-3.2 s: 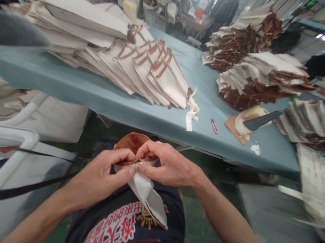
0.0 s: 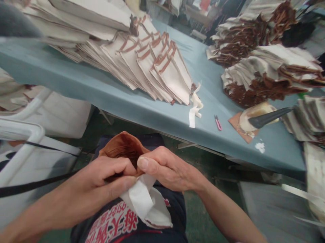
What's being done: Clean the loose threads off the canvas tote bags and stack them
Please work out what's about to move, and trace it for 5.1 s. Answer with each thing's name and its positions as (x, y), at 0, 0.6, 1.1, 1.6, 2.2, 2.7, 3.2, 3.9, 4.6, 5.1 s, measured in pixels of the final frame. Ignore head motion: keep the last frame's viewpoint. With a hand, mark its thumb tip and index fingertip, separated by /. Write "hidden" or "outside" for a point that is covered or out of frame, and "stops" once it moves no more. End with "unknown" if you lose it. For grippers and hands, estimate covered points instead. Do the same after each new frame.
cream canvas tote bag with orange-brown lining and white strap: (138, 179) (133, 184) (131, 181) (124, 172) (126, 172) (133, 182) (145, 178) (138, 167) (129, 180) (124, 166)
left hand: (134, 173)/(122, 189) (137, 171)/(111, 184) (134, 167)/(112, 185) (135, 167)/(117, 185) (130, 165)/(128, 178) unknown
right hand: (133, 164)/(155, 175) (135, 183)/(146, 180) (133, 178)/(145, 177) (137, 171)/(137, 168) (138, 173)/(136, 166) (132, 168)/(136, 175) (139, 170)/(157, 181) (138, 164)/(150, 180) (131, 168)/(141, 176) (132, 168)/(137, 165)

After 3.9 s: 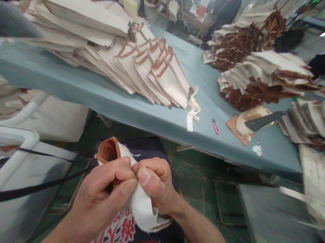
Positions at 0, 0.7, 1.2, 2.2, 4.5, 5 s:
cream canvas tote bag with orange-brown lining and white strap: (133, 184) (133, 183) (122, 174) (129, 178) outside (104, 0)
right hand: (134, 174)/(148, 189) (128, 177)/(138, 185) (129, 178)/(134, 173) (160, 202)/(161, 223) unknown

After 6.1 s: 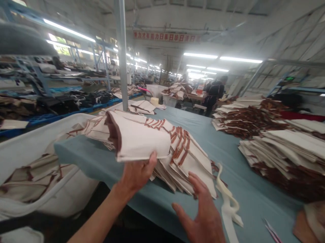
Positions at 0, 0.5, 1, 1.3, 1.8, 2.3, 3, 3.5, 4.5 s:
cream canvas tote bag with dark brown lining: (140, 138) (155, 213) outside outside outside outside outside outside outside
left hand: (154, 154)/(159, 152) outside outside outside outside outside outside unknown
right hand: (179, 200)/(188, 179) (196, 226)/(183, 206) outside outside outside outside unknown

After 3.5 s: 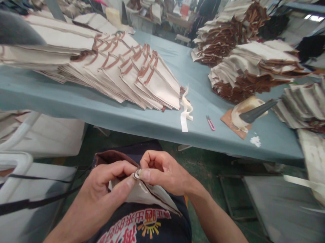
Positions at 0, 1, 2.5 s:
left hand: (137, 175)/(135, 192) (132, 175)/(134, 191) (132, 173)/(130, 187)
right hand: (126, 186)/(145, 176) (136, 178)/(141, 181) (135, 169)/(139, 171)

